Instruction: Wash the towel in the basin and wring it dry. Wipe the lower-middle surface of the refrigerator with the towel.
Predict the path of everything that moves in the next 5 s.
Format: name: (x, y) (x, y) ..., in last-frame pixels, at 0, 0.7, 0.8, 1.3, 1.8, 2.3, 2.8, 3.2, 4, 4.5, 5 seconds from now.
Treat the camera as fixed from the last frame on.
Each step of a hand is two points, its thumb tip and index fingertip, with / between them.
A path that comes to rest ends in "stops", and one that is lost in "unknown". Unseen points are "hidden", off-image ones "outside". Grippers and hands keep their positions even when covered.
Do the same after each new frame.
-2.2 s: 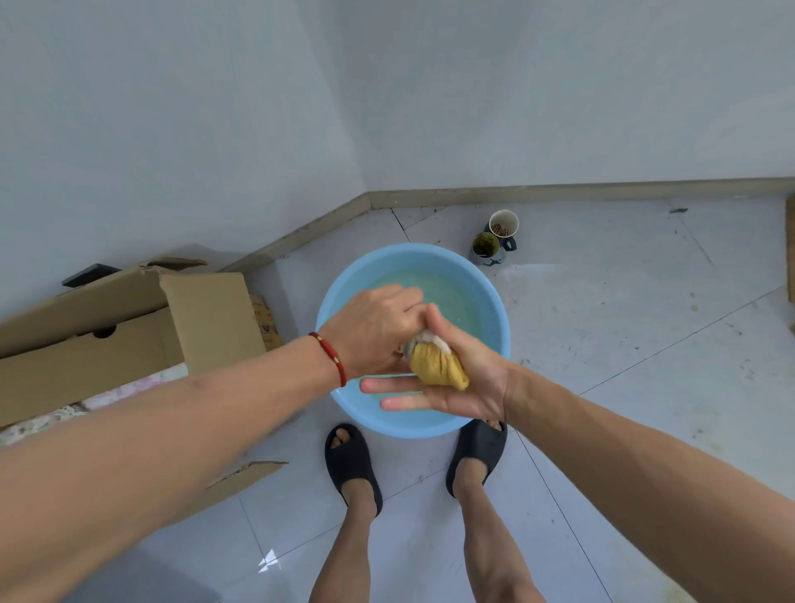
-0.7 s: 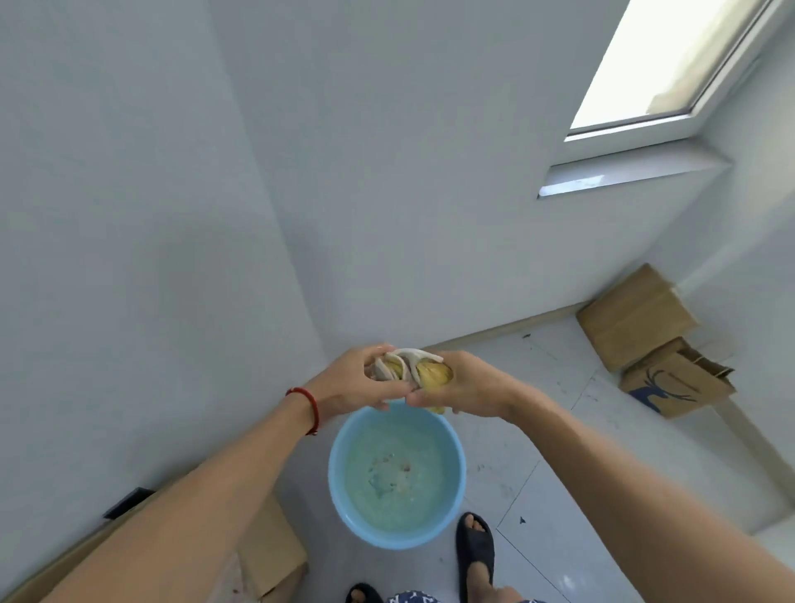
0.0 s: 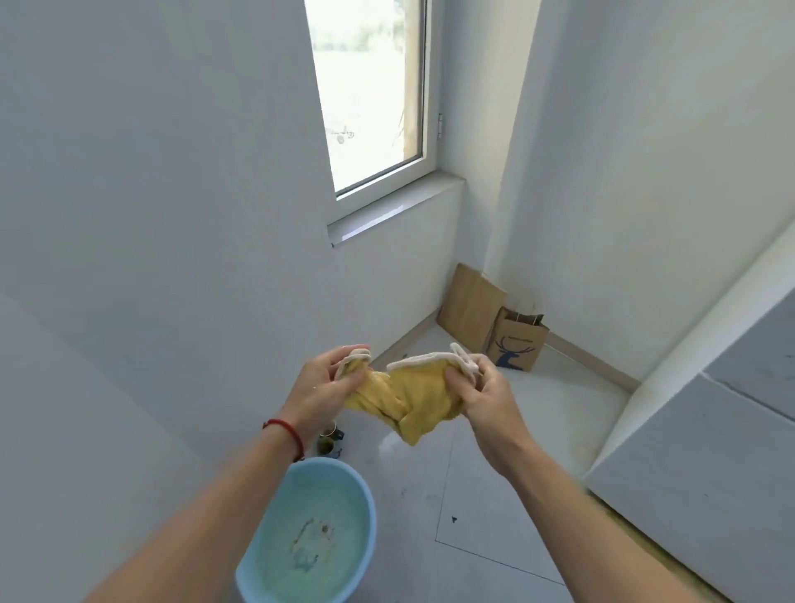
yellow towel with white trim: (412, 393) (759, 415) (761, 421) outside outside outside outside (780, 494) (736, 471) outside outside
left hand: (364, 371)/(370, 355) (766, 398)/(744, 385) (783, 394)/(762, 381) outside outside outside outside/(772, 379) (751, 447)/(747, 460) (717, 390)/(699, 415) outside/(769, 423) outside
right hand: (447, 368)/(445, 368) (788, 383)/outside outside outside outside outside outside outside outside outside outside

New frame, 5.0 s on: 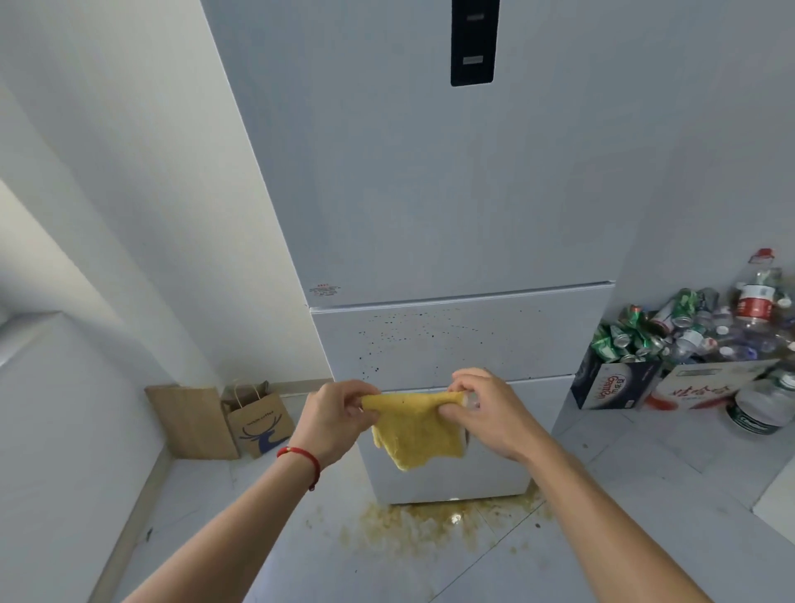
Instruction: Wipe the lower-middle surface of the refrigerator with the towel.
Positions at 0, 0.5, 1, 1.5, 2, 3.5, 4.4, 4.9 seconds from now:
yellow towel with white trim: (417, 425) (408, 384) (402, 381) (411, 385) (427, 397) (421, 311) (525, 304) (574, 308)
left hand: (376, 415)/(382, 405) (377, 329)/(382, 343) (377, 328)/(377, 334) (315, 322)/(313, 313) (312, 316)/(315, 317) (326, 320)/(310, 302) (405, 327)/(412, 299) (404, 327)/(412, 300)
right hand: (442, 404)/(448, 404) (430, 365)/(411, 366) (452, 355)/(400, 352) (439, 364)/(414, 362) (428, 402)/(434, 369) (390, 318)/(414, 287) (499, 298)/(545, 274) (547, 305)/(590, 276)

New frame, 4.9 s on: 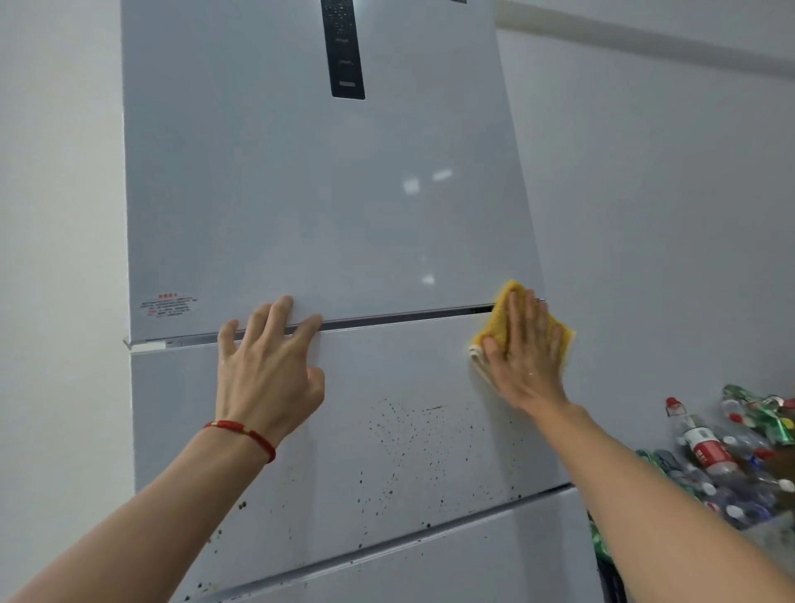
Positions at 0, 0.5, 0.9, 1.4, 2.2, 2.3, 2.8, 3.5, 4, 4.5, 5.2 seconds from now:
yellow towel with white trim: (522, 336) (431, 347) (471, 349) (228, 415) (292, 424) (340, 415) (239, 478) (245, 519) (243, 520) (499, 423) (515, 395)
left hand: (297, 379)/(309, 331) (292, 371)/(307, 321) (134, 393)/(113, 377) (83, 409)/(128, 392) (123, 472)/(132, 465) (131, 479)/(140, 469) (97, 506)/(131, 496) (108, 564)/(119, 553) (177, 545)/(196, 525) (339, 478)/(347, 420) (363, 467)/(373, 401)
right hand: (489, 335)/(519, 295) (386, 371)/(403, 309) (432, 326)/(482, 309) (201, 471)/(169, 403) (257, 469)/(245, 397) (295, 444)/(308, 375) (204, 532)/(178, 462) (217, 576)/(191, 505) (191, 593)/(190, 498) (466, 401)/(515, 380) (486, 369)/(531, 350)

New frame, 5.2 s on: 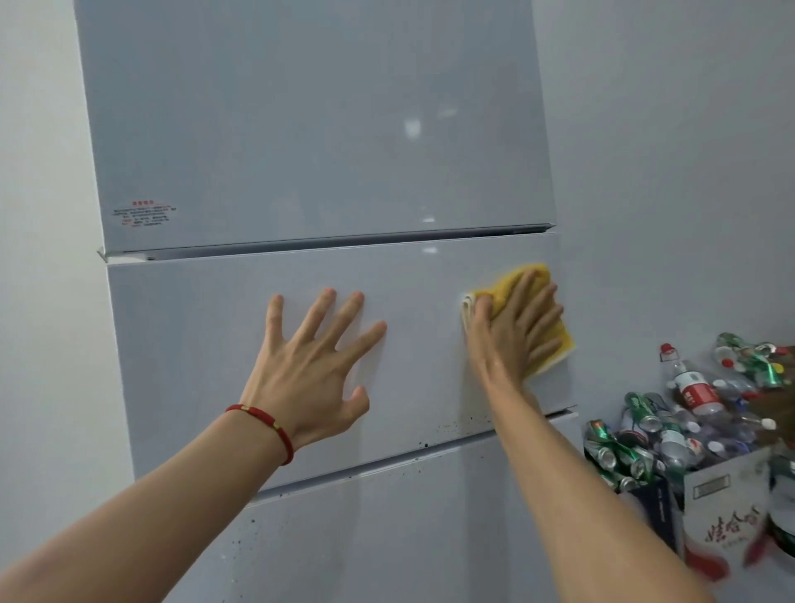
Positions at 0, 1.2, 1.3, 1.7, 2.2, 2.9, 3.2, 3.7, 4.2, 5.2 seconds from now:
yellow towel with white trim: (519, 323) (478, 333) (440, 341) (415, 371) (509, 390) (334, 425) (481, 400) (182, 435) (490, 391) outside
left hand: (362, 388)/(372, 325) (203, 395)/(224, 371) (203, 402)/(217, 388) (225, 436)/(208, 440) (162, 487)/(148, 492) (187, 483)/(178, 482) (165, 518)/(166, 496) (119, 542)/(109, 513) (227, 493)/(226, 459) outside
right hand: (490, 296)/(538, 278) (439, 331)/(477, 293) (397, 329)/(446, 293) (384, 405)/(384, 339) (471, 372)/(522, 350) (325, 479)/(295, 421) (437, 418)/(469, 366) (147, 516)/(113, 436) (482, 434)/(460, 366) outside

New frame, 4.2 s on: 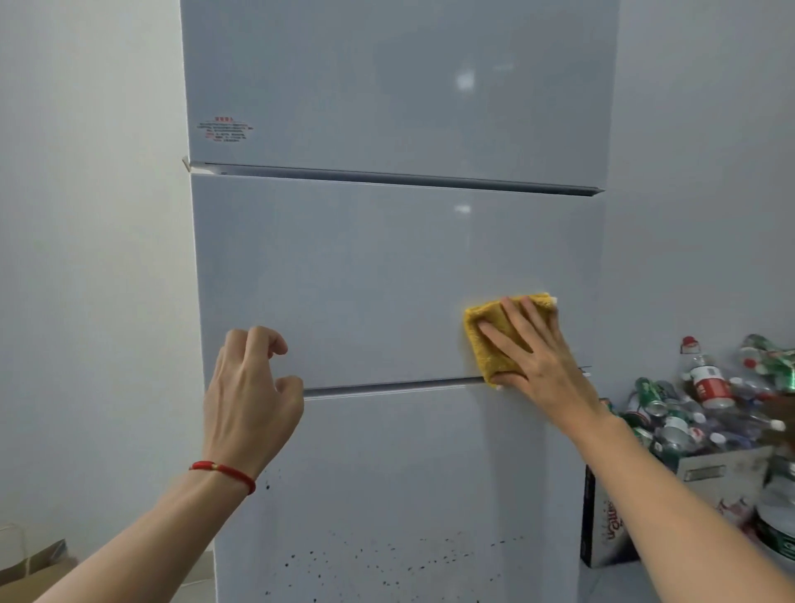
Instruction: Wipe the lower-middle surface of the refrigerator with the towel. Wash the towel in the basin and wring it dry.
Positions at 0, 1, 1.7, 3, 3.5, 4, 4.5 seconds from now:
yellow towel with white trim: (512, 338) outside hidden hidden hidden hidden hidden
left hand: (278, 382)/(279, 353) outside unknown
right hand: (497, 377)/(487, 311) outside unknown

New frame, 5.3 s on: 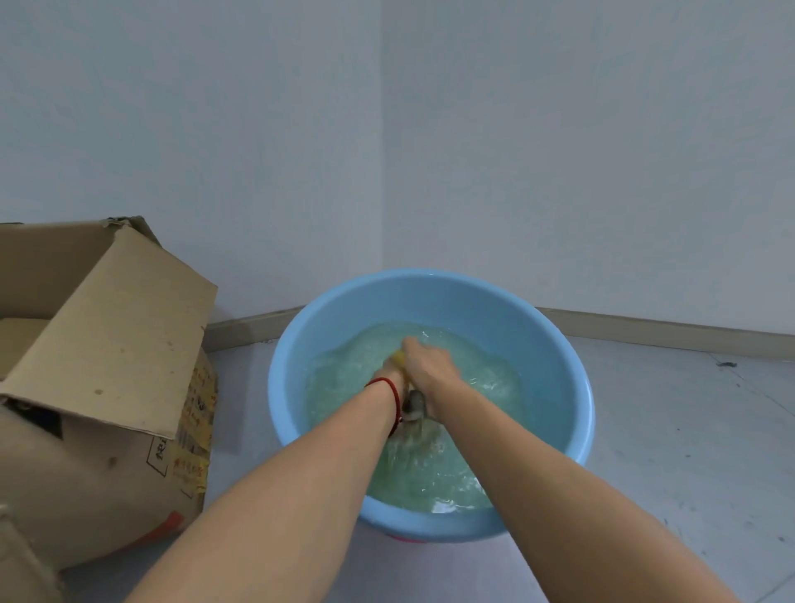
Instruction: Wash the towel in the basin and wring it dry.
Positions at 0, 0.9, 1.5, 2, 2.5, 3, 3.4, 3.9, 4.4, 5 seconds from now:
yellow towel with white trim: (409, 388) (417, 382) (411, 388) (422, 402) (430, 381) (433, 303) (437, 317) (467, 322) (433, 367) (450, 353)
left hand: (399, 363)/(418, 376) (411, 375)/(420, 394) unknown
right hand: (405, 344)/(404, 366) (399, 352)/(416, 372) (407, 349)/(408, 367) (444, 374)/(452, 378) (434, 326)/(440, 350) (442, 356)/(430, 286) (464, 299)/(457, 258) (493, 283)/(464, 303) (438, 392)/(435, 369) (447, 304)/(425, 348)

